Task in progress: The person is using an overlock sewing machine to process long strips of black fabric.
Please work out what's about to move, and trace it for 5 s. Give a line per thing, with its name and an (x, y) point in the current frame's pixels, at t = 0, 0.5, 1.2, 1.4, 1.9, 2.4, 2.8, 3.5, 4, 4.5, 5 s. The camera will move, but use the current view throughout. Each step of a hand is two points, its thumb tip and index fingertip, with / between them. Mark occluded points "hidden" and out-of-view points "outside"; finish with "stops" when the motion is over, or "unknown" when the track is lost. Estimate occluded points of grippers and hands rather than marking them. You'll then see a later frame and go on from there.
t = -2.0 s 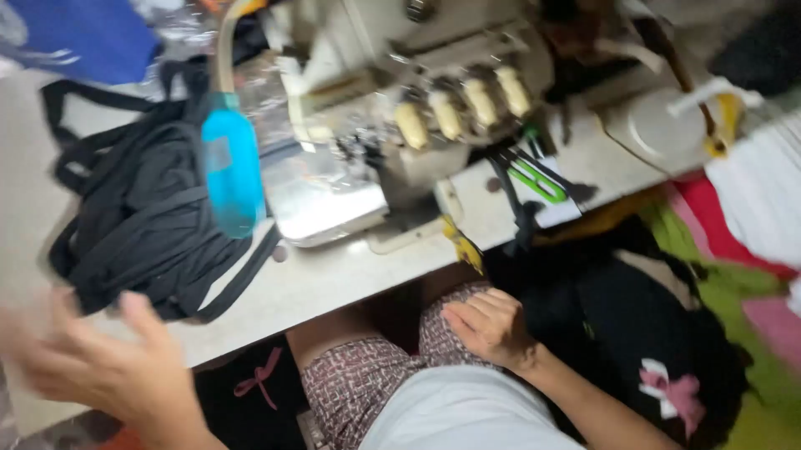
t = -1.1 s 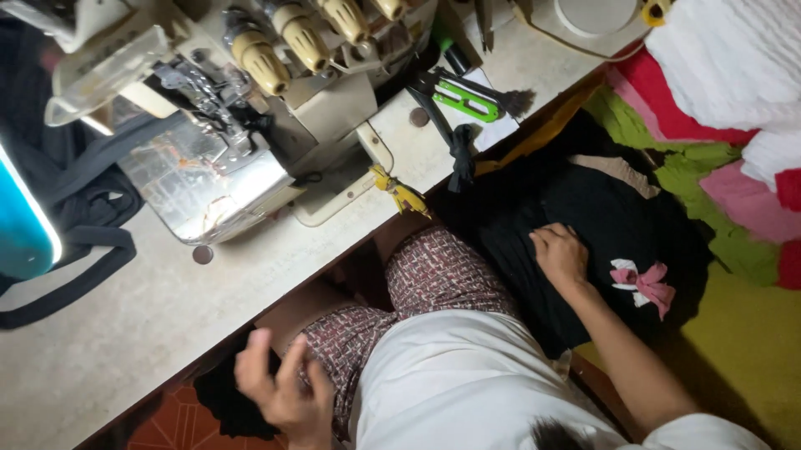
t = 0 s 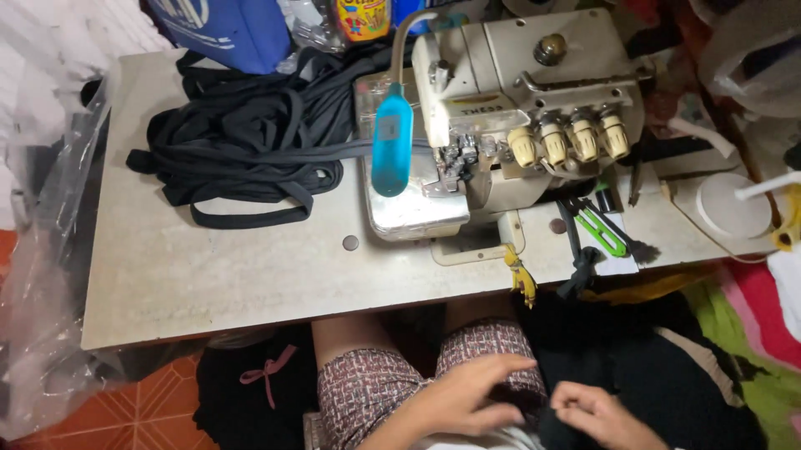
black fabric strip: (553, 423) (461, 342) (401, 314) (421, 316) (447, 273) (435, 297) (435, 298) (434, 270) (452, 287) (456, 288) (457, 273)
left hand: (520, 417)/(532, 364) (355, 340)/(359, 333) (398, 278)/(405, 272) (441, 282)/(433, 281) (407, 278)/(401, 255) (444, 314)/(440, 286) (437, 302)/(439, 291) (420, 174)/(404, 181) (444, 191)/(420, 187) (452, 221)/(457, 186) (437, 226)/(440, 193)
right hand: (556, 410)/(562, 417) (509, 325)/(496, 319) (413, 332)/(408, 306) (447, 306)/(430, 251) (470, 265)/(467, 265) (448, 304)/(445, 300) (448, 300)/(442, 299) (445, 358)/(448, 355) (470, 388)/(461, 385) (463, 369)/(459, 388) (453, 379)/(454, 382)

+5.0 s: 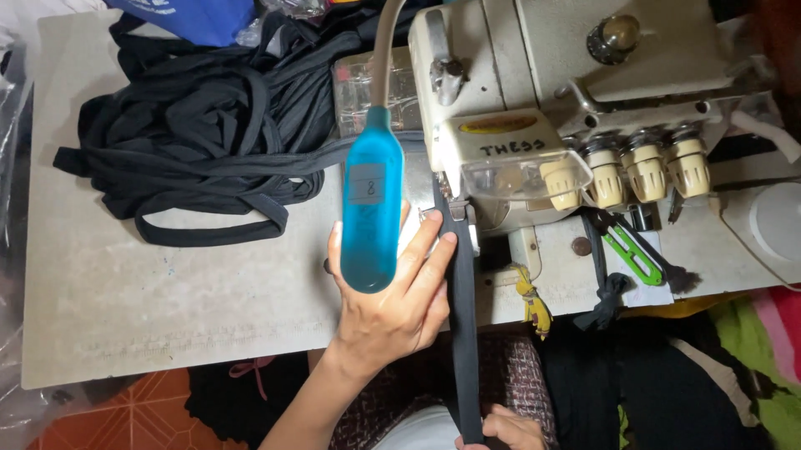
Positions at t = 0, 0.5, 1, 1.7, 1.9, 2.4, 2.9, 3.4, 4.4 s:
black fabric strip: (466, 325) (464, 323) (463, 318) (460, 293) (461, 290) (468, 315) (465, 315) (472, 330) (457, 266)
left hand: (442, 283)/(447, 238) (436, 300)/(447, 256) (435, 307)/(452, 266) (449, 310)/(453, 269) (446, 308)/(456, 265) (432, 313)/(467, 267) (446, 421)/(452, 400) (416, 380)/(429, 357) (434, 293)/(461, 276)
right hand: (456, 440)/(457, 441) (464, 426)/(463, 425) (465, 394)/(464, 390) (454, 338)/(457, 325) (455, 338)/(458, 325) (465, 382)/(466, 377) (466, 415)/(467, 402) (481, 446)/(476, 443) (462, 320)/(458, 335)

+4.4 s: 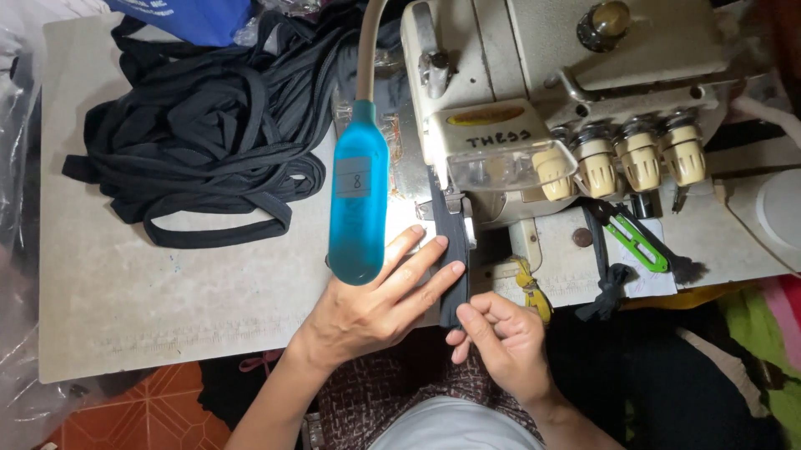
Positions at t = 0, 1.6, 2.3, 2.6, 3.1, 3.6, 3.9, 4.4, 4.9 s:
black fabric strip: (453, 256) (406, 183) (406, 183) hidden hidden hidden hidden hidden hidden
black fabric strip: hidden hidden (588, 421) (474, 429) (406, 406) (433, 384) (445, 366) (457, 352) (496, 377)
left hand: (431, 284)/(458, 267) (355, 121)/(314, 113) outside (440, 370)/(463, 364) (225, 373)/(252, 346) (403, 393)/(418, 375) (403, 352)/(401, 337) (393, 323)/(418, 315) (454, 375)/(460, 325)
right hand: (461, 311)/(458, 326) (558, 375)/(568, 393) (580, 423)/(590, 425) outside/(512, 431) (577, 368)/(577, 355) (474, 405)/(467, 391) (502, 383)/(488, 396) (515, 400)/(520, 398) (510, 383)/(511, 354)

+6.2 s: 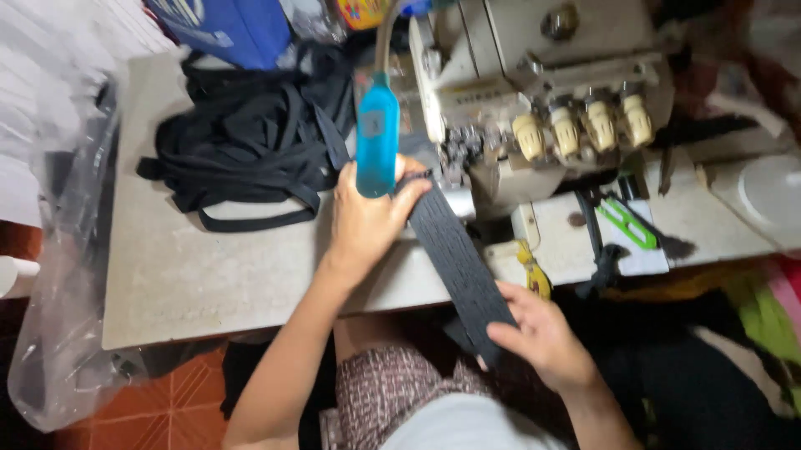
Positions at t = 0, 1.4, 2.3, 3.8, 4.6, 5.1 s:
black fabric strip: (457, 269) (465, 270) (464, 270) (460, 268) (463, 283) (473, 283)
left hand: (429, 180)/(416, 172) (397, 194)/(398, 205) (439, 235)/(452, 188) (432, 282)/(445, 238) (467, 397)/(473, 402) (436, 336)/(442, 317)
right hand: (490, 327)/(483, 285) (531, 343)/(534, 316) (479, 356)/(465, 370) (465, 337)/(470, 327) (472, 406)/(482, 419) (485, 414)/(472, 409)

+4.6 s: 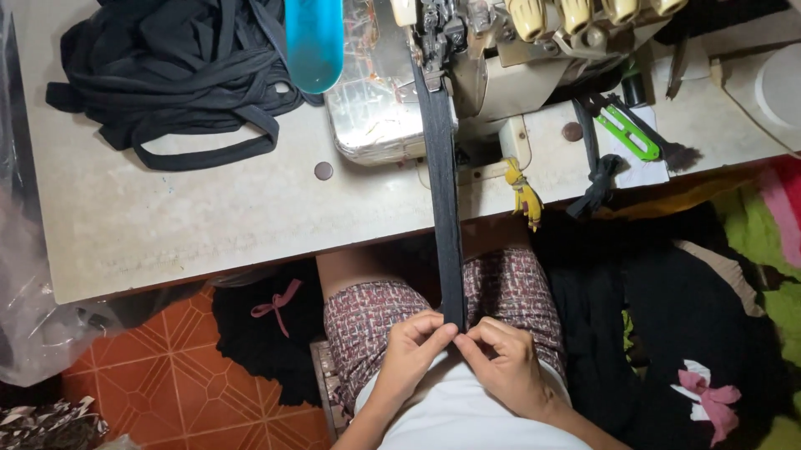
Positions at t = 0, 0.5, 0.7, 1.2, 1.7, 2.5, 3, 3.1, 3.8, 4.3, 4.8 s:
black fabric strip: (446, 212) (457, 215) (456, 214) (451, 199) (450, 185) (446, 153) (438, 148) (442, 149) (443, 126) (405, 64) outside
left hand: (453, 327)/(459, 332) (415, 268)/(421, 248) (404, 162)/(430, 137) (403, 155)/(444, 127) (400, 163)/(437, 127) (443, 180)/(435, 128) (409, 159)/(433, 114) (408, 155)/(434, 111) (406, 166)/(431, 126) (397, 137)/(423, 89) (346, 68)/(344, 29)
right hand: (458, 336)/(468, 348) (471, 343)/(458, 339) (467, 332)/(455, 332) (457, 295)/(449, 312) (438, 245)/(446, 255) (439, 186)/(430, 198) (449, 137)/(424, 164) (449, 140)/(423, 162) (442, 152)/(428, 185) (448, 98)/(452, 159) (489, 203)/(498, 257)

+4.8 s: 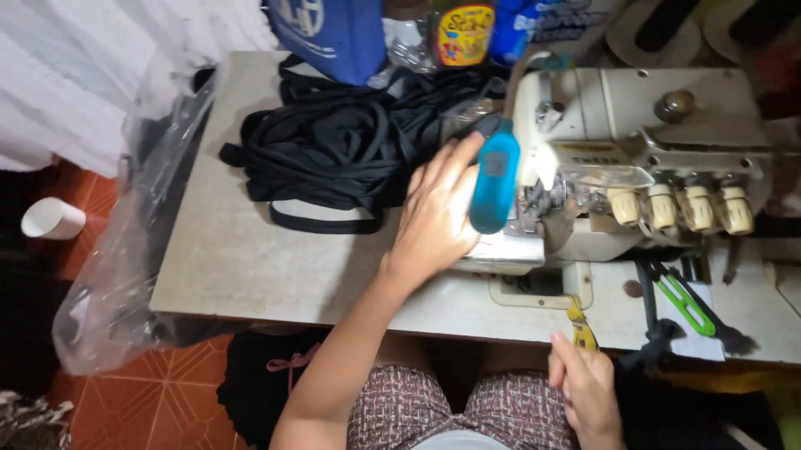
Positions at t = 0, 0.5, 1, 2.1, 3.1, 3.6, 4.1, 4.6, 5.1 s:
black fabric strip: (482, 127) (400, 249) (354, 186) stops
black fabric strip: hidden hidden hidden outside outside (546, 449) (560, 449) (529, 350) (512, 307)
left hand: (476, 204)/(482, 178) (356, 292)/(359, 266) (361, 240)/(350, 215) outside (549, 436)/(533, 432) (485, 418)/(490, 405) (506, 400)/(512, 391) (472, 257)/(481, 249) (441, 277)/(456, 265)
right hand: (555, 334)/(556, 387) outside outside outside outside unknown

